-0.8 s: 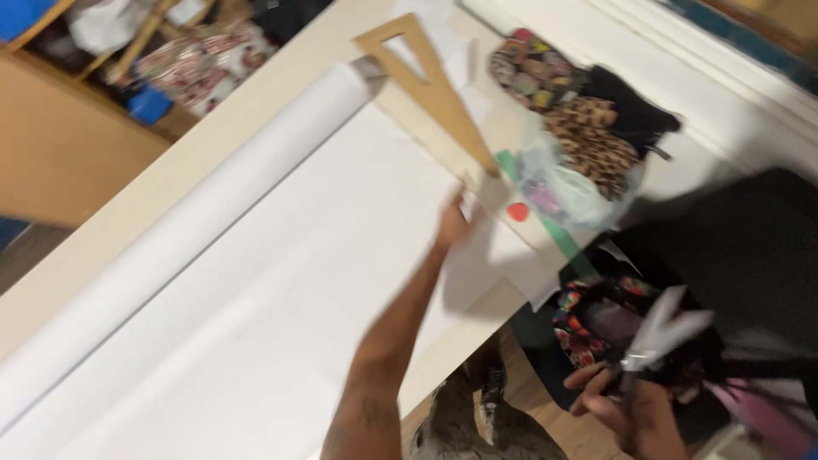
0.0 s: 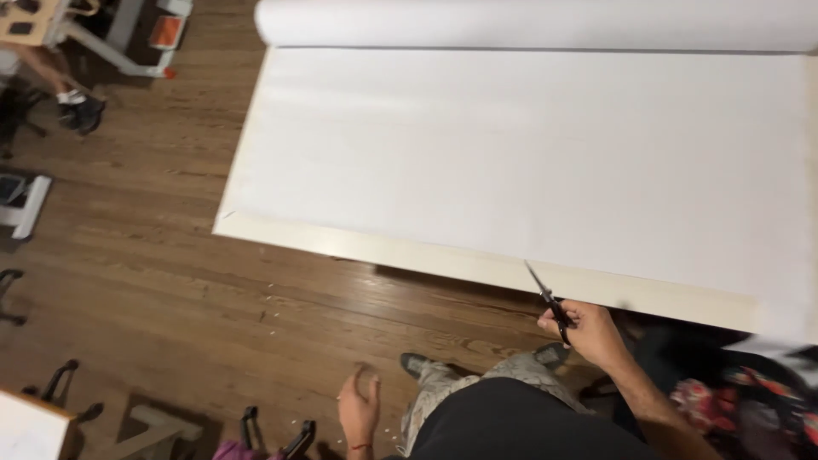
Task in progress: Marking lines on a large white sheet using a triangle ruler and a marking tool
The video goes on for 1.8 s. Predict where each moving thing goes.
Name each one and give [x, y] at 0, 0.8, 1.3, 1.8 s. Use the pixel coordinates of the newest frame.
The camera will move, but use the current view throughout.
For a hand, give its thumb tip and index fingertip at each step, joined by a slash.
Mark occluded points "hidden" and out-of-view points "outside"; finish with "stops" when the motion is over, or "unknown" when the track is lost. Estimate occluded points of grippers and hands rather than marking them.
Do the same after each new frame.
black-handled scissors: [551, 303] [290, 223] [213, 148] [202, 164]
left hand: [375, 375]/[363, 368] [238, 312]/[236, 303] [169, 230]/[173, 225] [181, 101]/[195, 97]
right hand: [540, 322]/[543, 317] [272, 243]/[280, 253] [196, 151]/[211, 167] [188, 160]/[184, 172]

